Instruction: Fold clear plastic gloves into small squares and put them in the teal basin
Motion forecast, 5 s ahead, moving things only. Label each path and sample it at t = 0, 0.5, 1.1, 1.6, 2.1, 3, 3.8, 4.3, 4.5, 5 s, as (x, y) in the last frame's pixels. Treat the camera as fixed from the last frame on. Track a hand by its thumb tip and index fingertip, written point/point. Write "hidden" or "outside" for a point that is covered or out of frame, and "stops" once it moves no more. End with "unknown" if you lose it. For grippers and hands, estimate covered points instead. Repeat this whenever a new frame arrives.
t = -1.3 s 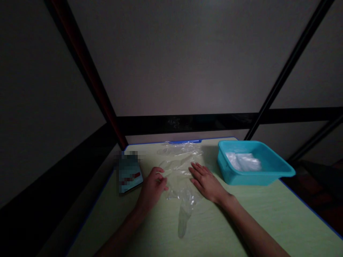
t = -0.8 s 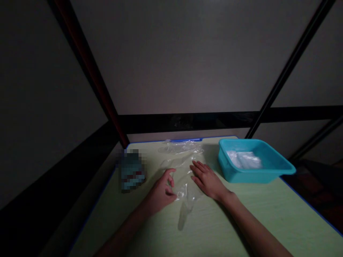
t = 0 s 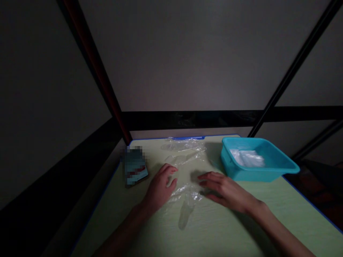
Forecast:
clear plastic glove: (185, 182) (190, 179) (193, 179) (194, 179) (194, 187) (188, 199) (188, 194) (186, 194) (184, 168) (194, 162)
left hand: (174, 180)/(178, 173) (189, 193)/(196, 179) (189, 195)/(196, 181) (189, 195)/(196, 182) (192, 207)/(200, 186) (185, 181)/(191, 169) (180, 176)/(174, 163) (170, 161)/(171, 162) (167, 143)/(169, 145) (167, 190)/(169, 197)
right hand: (206, 195)/(198, 187) (210, 184)/(208, 185) (206, 190)/(202, 191) (204, 187)/(203, 187) (211, 191)/(203, 184) (175, 173)/(173, 158) (197, 166)/(200, 157) (205, 158)/(202, 157) (205, 142)/(201, 141) (225, 180)/(217, 178)

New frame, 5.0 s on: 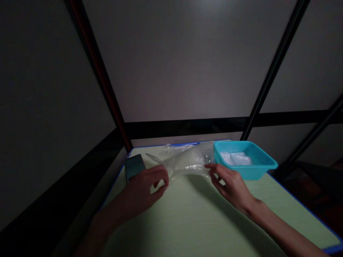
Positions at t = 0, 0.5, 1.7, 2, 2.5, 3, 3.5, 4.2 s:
clear plastic glove: (186, 161) (187, 195) (183, 195) (184, 191) (183, 189) (182, 193) (187, 189) (187, 183)
left hand: (164, 185)/(166, 190) (179, 245)/(189, 224) (169, 174)/(172, 164) (170, 174)/(172, 164) (171, 186)/(170, 172) (171, 190)/(168, 177) (171, 188)/(170, 172) (189, 216)/(189, 191)
right hand: (214, 176)/(207, 176) (230, 203)/(215, 198) (173, 176)/(174, 165) (193, 172)/(195, 162) (192, 171)/(192, 159) (180, 181)/(179, 171) (201, 177)/(200, 165) (178, 201)/(175, 183)

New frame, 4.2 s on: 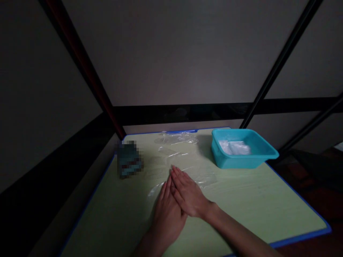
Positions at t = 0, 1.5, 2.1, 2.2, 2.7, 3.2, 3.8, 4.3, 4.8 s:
clear plastic glove: (182, 171) (177, 177) (181, 169) (181, 168) (184, 168) (183, 169) (182, 171) (179, 177) (180, 173)
left hand: (183, 202)/(183, 179) (178, 230)/(187, 196) (182, 180)/(183, 185) (180, 177)/(181, 182) (179, 182)/(182, 167) (189, 200)/(188, 178) (180, 210)/(179, 181) (177, 232)/(177, 195) (188, 213)/(184, 184)
right hand: (172, 189)/(170, 172) (196, 198)/(196, 200) (198, 178)/(193, 172) (202, 175)/(197, 166) (201, 189)/(192, 173) (200, 194)/(193, 175) (212, 192)/(207, 172) (214, 204)/(209, 180) (185, 210)/(180, 183)

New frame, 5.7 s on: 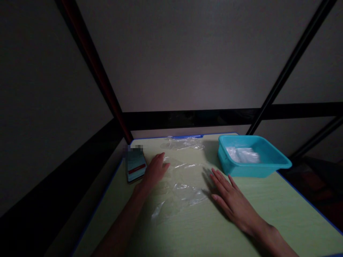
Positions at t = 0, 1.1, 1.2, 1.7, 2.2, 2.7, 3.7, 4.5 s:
clear plastic glove: (181, 186) (184, 188) (185, 188) (185, 191) (186, 190) (184, 190) (198, 190) (189, 193)
left hand: (167, 163)/(165, 155) (180, 184)/(180, 175) (182, 180)/(181, 167) (186, 187)/(182, 170) (186, 187)/(182, 169) (172, 191)/(168, 171) (180, 168)/(175, 157) (177, 180)/(174, 166)

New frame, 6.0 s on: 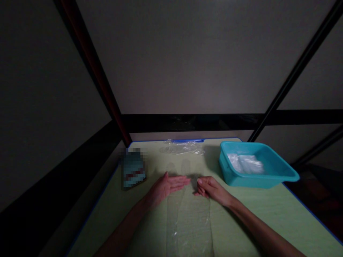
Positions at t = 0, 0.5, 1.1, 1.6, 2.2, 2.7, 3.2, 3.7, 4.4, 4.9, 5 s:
clear plastic glove: (189, 208) (189, 211) (190, 208) (190, 216) (187, 215) (191, 184) (189, 177) (184, 180) (184, 179) (183, 175) (183, 176)
left hand: (170, 172)/(188, 180) (176, 178)/(190, 185) (173, 180)/(189, 185) (163, 173)/(182, 178) (170, 179)/(186, 187) (178, 187)/(186, 188) (178, 179)/(184, 181) (174, 177)/(179, 176) (171, 181)/(161, 160) (185, 191)/(185, 174) (186, 193)/(184, 175)
right hand: (200, 179)/(205, 194) (199, 180)/(206, 194) (194, 187)/(203, 199) (201, 208)/(207, 212) (214, 246)/(215, 255) (210, 179)/(211, 181) (205, 180)/(206, 184) (198, 180)/(201, 176) (205, 182)/(200, 174) (187, 185)/(183, 169) (185, 186)/(183, 170)

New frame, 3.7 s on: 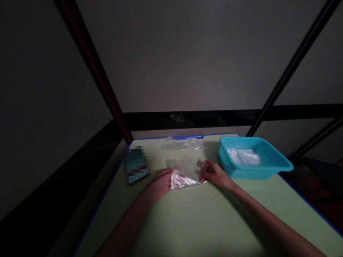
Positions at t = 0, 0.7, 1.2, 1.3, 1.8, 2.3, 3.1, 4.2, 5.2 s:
clear plastic glove: (186, 173) (185, 173) (185, 169) (185, 170) (186, 171) (187, 173) (187, 172) (185, 190) (184, 192)
left hand: (176, 171)/(181, 170) (173, 175)/(163, 156) (187, 183)/(186, 168) (188, 185)/(186, 170) (185, 183)/(181, 166) (188, 194)/(186, 171) (178, 194)/(183, 178) (176, 167)/(174, 166) (159, 167)/(159, 165)
right hand: (199, 173)/(201, 169) (205, 175)/(201, 168) (189, 178)/(184, 164) (187, 180)/(185, 165) (194, 175)/(192, 161) (194, 177)/(191, 162) (207, 180)/(205, 181) (202, 179)/(207, 180) (189, 184)/(185, 167)

